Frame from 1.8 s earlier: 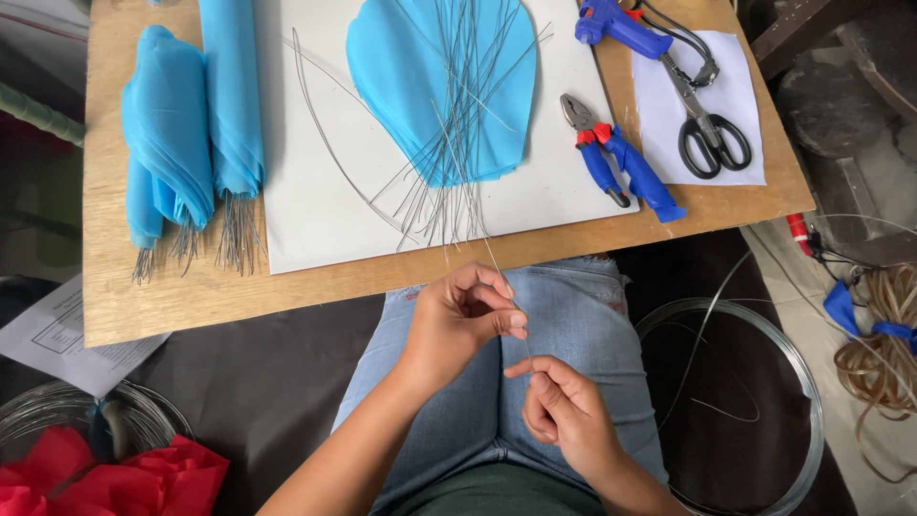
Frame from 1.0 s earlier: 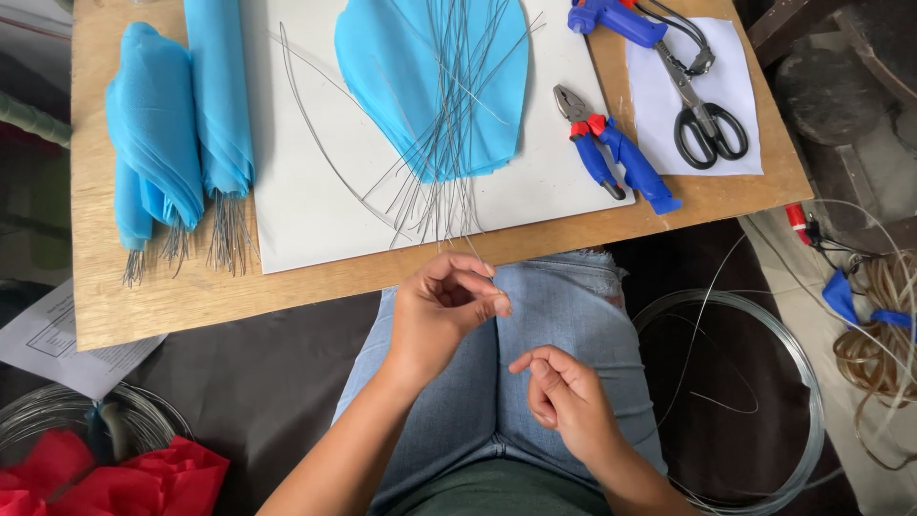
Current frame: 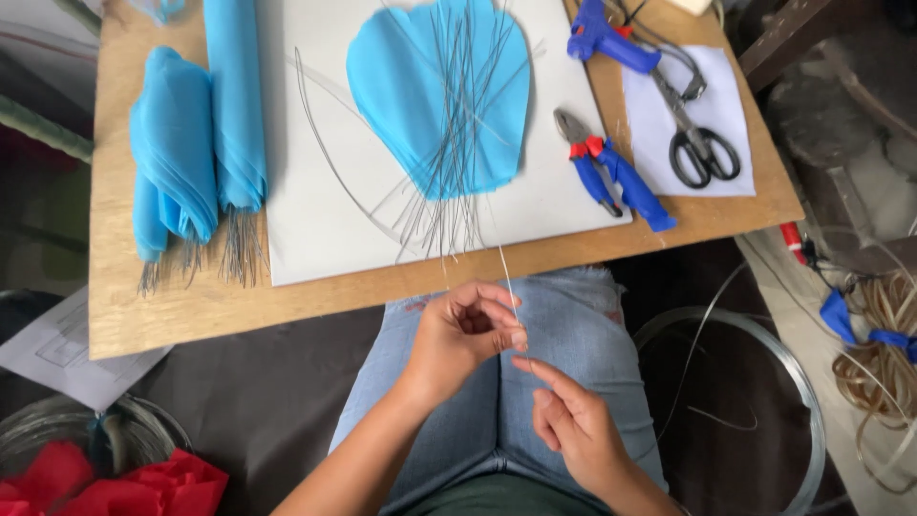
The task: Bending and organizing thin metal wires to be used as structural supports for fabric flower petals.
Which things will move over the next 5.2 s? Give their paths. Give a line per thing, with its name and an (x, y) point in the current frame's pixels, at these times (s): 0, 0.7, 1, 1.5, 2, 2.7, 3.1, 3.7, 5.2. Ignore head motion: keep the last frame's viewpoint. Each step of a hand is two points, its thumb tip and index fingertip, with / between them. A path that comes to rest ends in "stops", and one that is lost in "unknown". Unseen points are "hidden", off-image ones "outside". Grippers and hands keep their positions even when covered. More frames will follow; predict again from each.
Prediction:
thin silver wire: (512, 294) (507, 280) (489, 278) (471, 243) (437, 230) (503, 264) (506, 264) (491, 269) (608, 214)
left hand: (524, 333)/(516, 307) (524, 317)/(509, 288) (493, 286)/(489, 285) (482, 270)/(484, 261) (424, 220)/(428, 211) (512, 290)/(507, 273) (513, 285)/(511, 266) (506, 305)/(498, 289) (369, 69)/(383, 70)
right hand: (542, 392)/(516, 360) (533, 358)/(511, 355) (533, 364)/(507, 360) (529, 372)/(502, 371) (535, 386)/(509, 381) (535, 373)/(527, 324) (538, 377)/(528, 325) (537, 376)/(512, 358) (608, 281)/(594, 268)

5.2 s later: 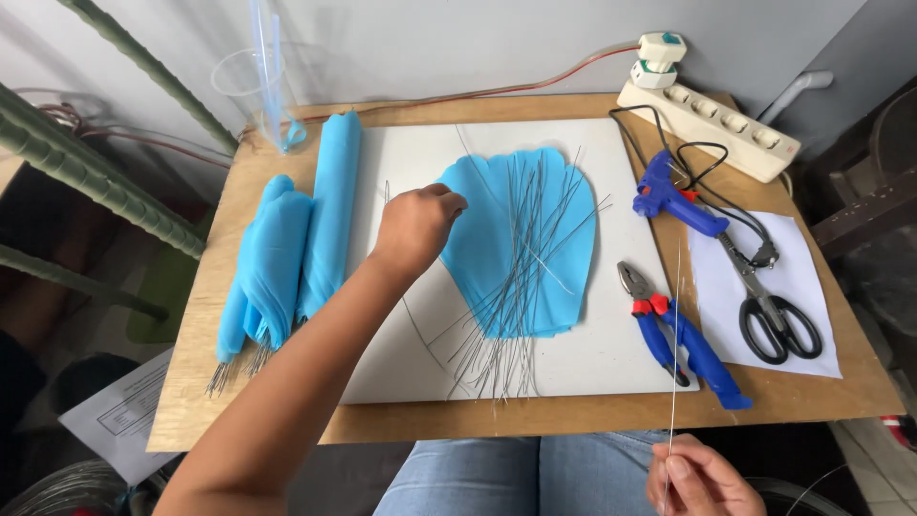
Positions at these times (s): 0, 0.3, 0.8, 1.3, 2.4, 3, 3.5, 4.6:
thin silver wire: (673, 387) (671, 383) (672, 385) (672, 387) (670, 424) (672, 409) (677, 413) (607, 478)
straight cut wire piece: hidden hidden hidden hidden hidden hidden (525, 261) (589, 454)
thin wire with hooked tip: hidden hidden hidden (502, 238) (428, 255) (427, 229) stops
left hand: (448, 209)/(460, 210) (481, 219)/(489, 221) (503, 246)/(501, 257) (493, 235)/(482, 250) (445, 220)/(441, 188) (499, 257)/(495, 273) (500, 254)/(498, 267) (610, 505)/(599, 496)
right hand: (673, 464)/(656, 444) (671, 460)/(656, 441) (670, 460)/(654, 444) (673, 462)/(658, 443) (675, 489)/(655, 473) (676, 470)/(660, 456) (680, 477)/(663, 459) outside

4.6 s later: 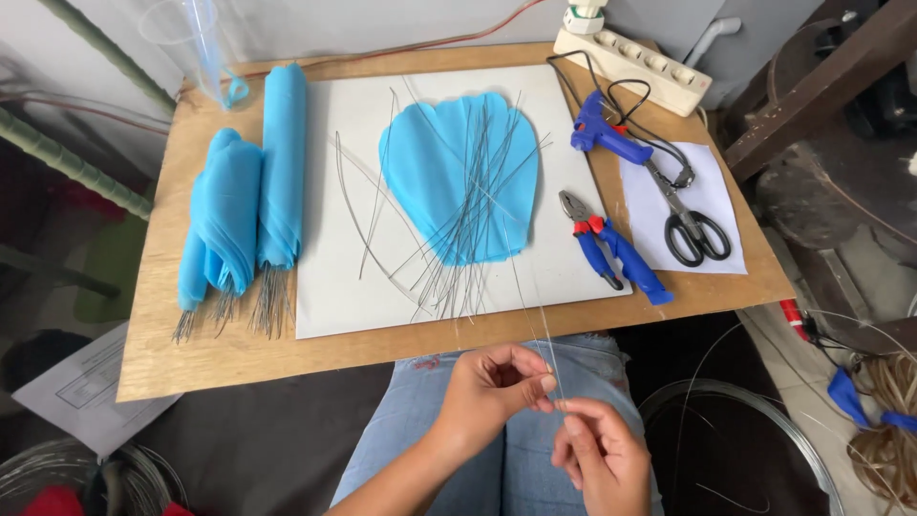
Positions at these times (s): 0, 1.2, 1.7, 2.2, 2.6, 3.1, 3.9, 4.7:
thin silver wire: (553, 365) (517, 393) (521, 396) (521, 397) (522, 398) (520, 400) (513, 394) (512, 410)
straight cut wire piece: (536, 344) (517, 393) (521, 396) (521, 397) (522, 398) (520, 400) (518, 407) (526, 428)
left hand: (554, 382)/(545, 377) (489, 322)/(493, 315) (498, 331)/(499, 320) (501, 337)/(500, 326) (501, 338)/(500, 327) (501, 341)/(498, 329) (495, 337)/(490, 328) (506, 344)/(500, 339)
right hand: (574, 420)/(557, 409) (543, 453)/(535, 445) (545, 451)/(539, 445) (545, 452)/(538, 446) (544, 451)/(538, 445) (543, 455)/(536, 451) (510, 389)/(510, 390) (510, 401)/(513, 410)

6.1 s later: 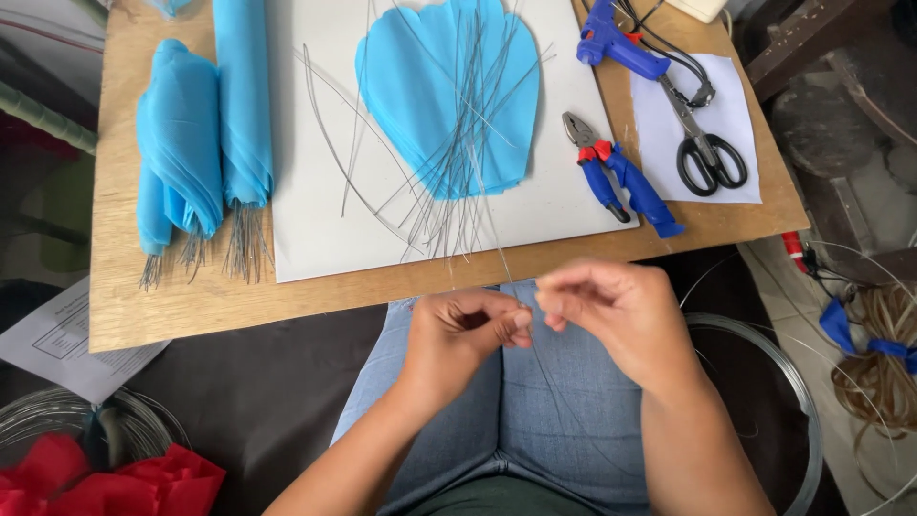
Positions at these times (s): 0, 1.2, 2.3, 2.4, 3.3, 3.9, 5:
blue and red pliers: (605, 166) (605, 166) (605, 166) (605, 166) (605, 166) (596, 163) (608, 400)
thin silver wire: (527, 337) (548, 347) (431, 384) (356, 469) (443, 368) (476, 352) (543, 367)
straight cut wire piece: (545, 373) (550, 369) (389, 412) (356, 469) (443, 368) (476, 352) hidden
left hand: (535, 316)/(532, 321) (555, 354)/(553, 363) (555, 500)/(545, 475) (569, 461)/(564, 407) (536, 333)/(555, 337) (535, 339)/(550, 342) (564, 362)/(581, 372)
right hand: (541, 300)/(537, 293) (547, 319)/(541, 300) (593, 390)/(589, 396) (570, 401)/(614, 415) (573, 321)/(558, 334) (582, 178)/(601, 169) (615, 412)/(589, 387)

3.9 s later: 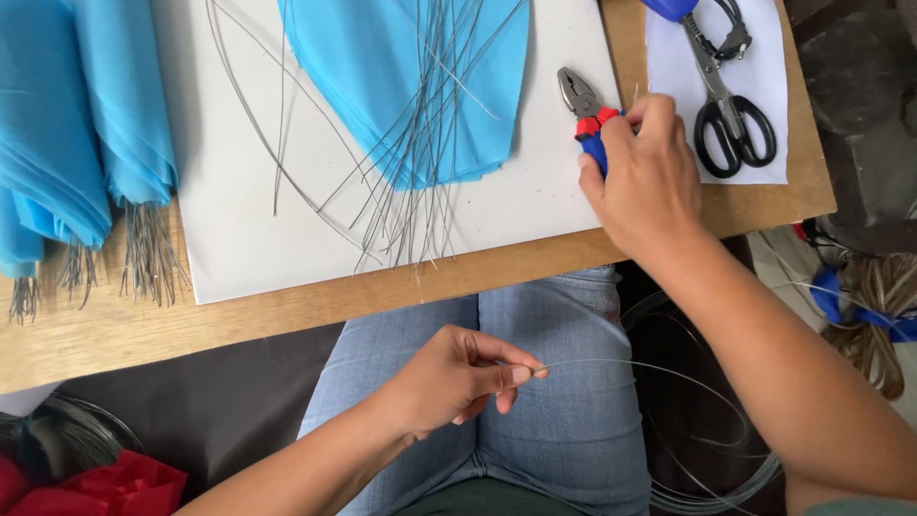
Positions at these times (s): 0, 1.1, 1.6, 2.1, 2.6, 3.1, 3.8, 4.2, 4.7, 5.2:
blue and red pliers: (605, 139) (610, 444) (625, 445) (623, 447) (616, 424) (612, 413) (619, 386) (559, 388) (517, 416) (690, 482)
thin silver wire: (458, 387) (540, 420) (556, 431) (556, 435) (536, 419) (389, 451) (308, 474) hidden hidden hidden
straight cut wire piece: (458, 387) hidden hidden hidden hidden (389, 451) (308, 474) hidden hidden hidden
long silver wire end: hidden hidden hidden hidden hidden hidden (712, 360) (712, 360) (603, 409) (480, 379)
left hand: (528, 372)/(546, 373) (566, 421)/(585, 427) (582, 428)/(596, 439) (587, 429)/(608, 440) (568, 411)/(590, 417) (552, 407)/(583, 414) (484, 447)/(513, 421) (443, 271)/(450, 283) (527, 407)/(524, 406) (414, 342)/(426, 357)
right hand: (587, 160)/(612, 149) (623, 469)/(590, 423) (636, 468)/(619, 409) (589, 451)/(620, 401) (567, 424)/(572, 399) (568, 404)/(570, 400) (584, 381)/(587, 388) (533, 401)/(539, 385) (493, 414)/(497, 404) (636, 510)/(607, 437)

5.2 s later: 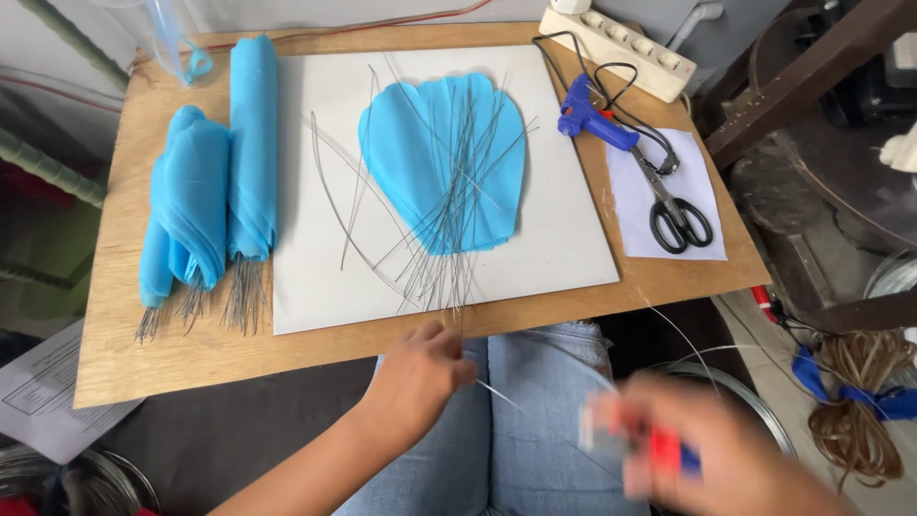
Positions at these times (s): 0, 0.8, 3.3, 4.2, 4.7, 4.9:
blue and red pliers: (656, 447) (603, 212) (617, 214) stops
long silver wire end: (494, 391) (489, 379) outside (582, 232) stops
left hand: (438, 374)/(449, 382) (502, 395)/(486, 367) (419, 395)/(443, 359) (572, 239)/(576, 253) (576, 248)/(587, 246) (583, 249)/(589, 257)
right hand: (620, 479)/(593, 420) (582, 225)/(612, 189) outside (597, 191)/(597, 186) (588, 162)/(598, 224) (584, 174)/(596, 229)

